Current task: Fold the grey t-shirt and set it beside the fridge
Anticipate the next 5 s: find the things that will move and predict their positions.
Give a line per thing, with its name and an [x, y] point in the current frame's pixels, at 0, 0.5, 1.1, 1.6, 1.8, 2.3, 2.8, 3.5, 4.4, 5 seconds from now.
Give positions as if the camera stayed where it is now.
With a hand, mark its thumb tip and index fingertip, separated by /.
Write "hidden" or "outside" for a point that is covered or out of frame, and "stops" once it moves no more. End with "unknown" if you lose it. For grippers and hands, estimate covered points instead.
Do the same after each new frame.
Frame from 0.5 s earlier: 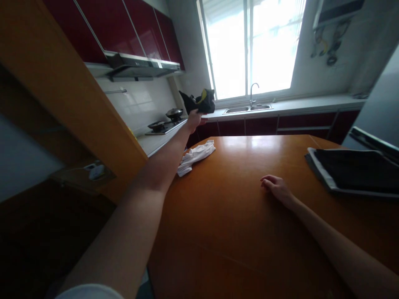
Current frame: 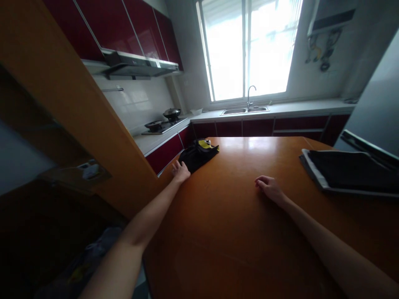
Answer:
plain black garment: [352, 170] [361, 168] [278, 180] [237, 183] [227, 185] [209, 156] [203, 148] [204, 151] stops
white t-shirt: [316, 174] [316, 174] [316, 174] [316, 174] [316, 174] [316, 174] [316, 174] [354, 168] [262, 186] [248, 160]
left hand: [190, 171]/[185, 162] [194, 166]/[191, 162] [202, 167]/[204, 163] [225, 184]/[224, 177] [219, 192]/[218, 184] [198, 127]/[198, 123] [186, 161]/[186, 157] [186, 168]/[188, 168] [219, 174]/[221, 169] [228, 121]/[230, 127]
right hand: [257, 181]/[256, 183] [314, 170]/[316, 162] [252, 184]/[252, 186] [270, 171]/[266, 175] [267, 173]/[264, 177] [264, 175]/[263, 179] [263, 177]/[261, 180] [331, 174]/[327, 170] [222, 225]/[224, 225] [232, 228]/[234, 233]

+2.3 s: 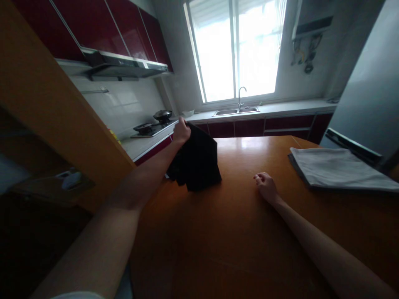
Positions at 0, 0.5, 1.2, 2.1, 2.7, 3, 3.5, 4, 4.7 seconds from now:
plain black garment: [196, 159] [190, 151] [190, 156] stops
white t-shirt: [340, 169] [340, 169] [337, 166] [252, 187] [238, 162] [193, 92] [184, 158] [188, 157] [177, 160]
grey t-shirt: [300, 175] [300, 175] [300, 175] [300, 175] [300, 175] [300, 175] [300, 175] [334, 170] [329, 170]
left hand: [187, 129]/[187, 125] [177, 164]/[176, 160] [177, 172]/[179, 171] [210, 176]/[212, 171] [218, 122]/[220, 129] [183, 78]/[198, 85] [188, 173]/[189, 172] [187, 173]/[190, 169] [164, 177]/[167, 175]
right hand: [255, 176]/[254, 179] [254, 177]/[253, 180] [317, 171]/[313, 168] [213, 230]/[215, 230] [223, 232]/[226, 238] [227, 224]/[229, 229] [225, 221]/[227, 227] [299, 167]/[305, 162] [322, 173]/[324, 173]

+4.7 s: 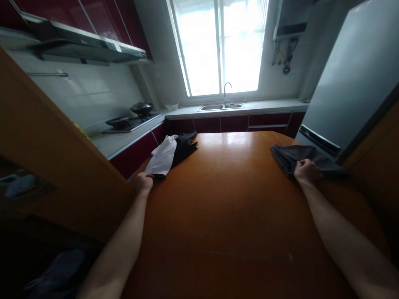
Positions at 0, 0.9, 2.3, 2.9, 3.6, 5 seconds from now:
grey t-shirt: [304, 160] [226, 187] hidden [180, 143] [180, 145] [207, 159]
left hand: [147, 175]/[150, 174] [209, 176]/[210, 177] unknown
right hand: [298, 164]/[299, 164] [261, 162]/[252, 161] [267, 163]/[266, 161] [232, 183]/[233, 173] [234, 183]/[234, 174] [237, 180]/[235, 172]

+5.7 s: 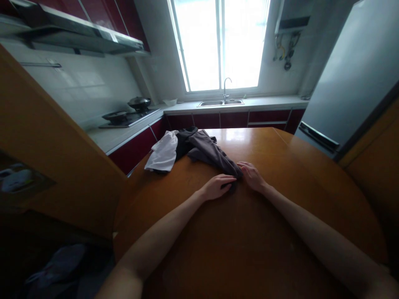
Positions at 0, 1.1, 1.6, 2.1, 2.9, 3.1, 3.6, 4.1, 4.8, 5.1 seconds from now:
grey t-shirt: [213, 154] [237, 154] [235, 156] [235, 160] [235, 182] [235, 182] [227, 183] stops
left hand: [231, 186]/[238, 180] [210, 170]/[214, 169] [219, 175]/[222, 166] [214, 170]/[216, 162] [224, 173]/[224, 161] [221, 175]/[228, 166] [219, 166]/[217, 166] [218, 170]/[222, 165] stops
right hand: [241, 167]/[235, 165] [261, 159]/[264, 152] [246, 171]/[242, 171] [242, 178]/[237, 178] [241, 169]/[239, 168] [245, 173]/[241, 165] [227, 194]/[219, 186] [243, 167]/[242, 162] [237, 176]/[235, 169] [241, 172]/[237, 167]

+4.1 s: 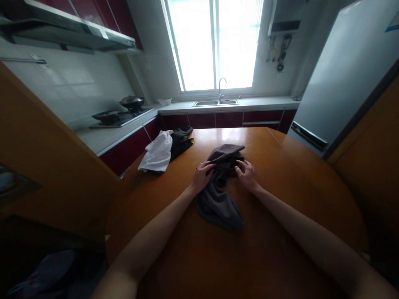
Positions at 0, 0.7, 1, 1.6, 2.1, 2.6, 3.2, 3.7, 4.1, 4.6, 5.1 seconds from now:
grey t-shirt: [221, 183] [221, 184] [221, 183] [223, 178] [222, 178] [225, 177] [226, 178] [231, 196] [235, 213] [235, 213] [230, 210]
left hand: [213, 170]/[217, 165] [212, 170]/[217, 165] [211, 170]/[217, 165] [191, 166]/[194, 156] [194, 165]/[198, 163] [222, 186]/[230, 187] [203, 213]/[216, 212] [164, 244]/[177, 242] [161, 241]/[169, 237] [214, 173]/[217, 163] [250, 155]/[251, 154]
right hand: [237, 167]/[237, 161] [232, 175]/[229, 168] [236, 171]/[232, 166] [262, 160]/[258, 155] [264, 166]/[261, 161] [266, 166]/[267, 161] [273, 188]/[268, 187] [335, 225]/[325, 224] [331, 236]/[325, 232] [269, 174]/[267, 166] [273, 217]/[267, 204]

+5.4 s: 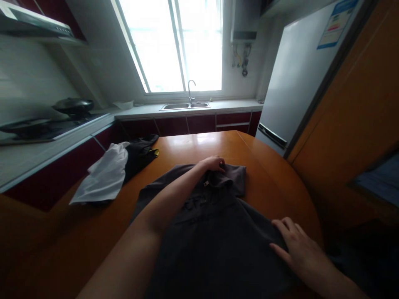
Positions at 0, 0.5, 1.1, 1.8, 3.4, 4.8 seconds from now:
grey t-shirt: [212, 233] [210, 219] [212, 188] [208, 183] [216, 195] [204, 177]
left hand: [225, 173]/[226, 164] [206, 161]/[204, 161] [165, 164]/[163, 168] [162, 168]/[165, 168] [179, 164]/[177, 160] [176, 157]/[176, 153]
right hand: [272, 244]/[268, 228] [285, 203]/[278, 201] [212, 152]/[212, 147] [265, 202]/[263, 193] unknown

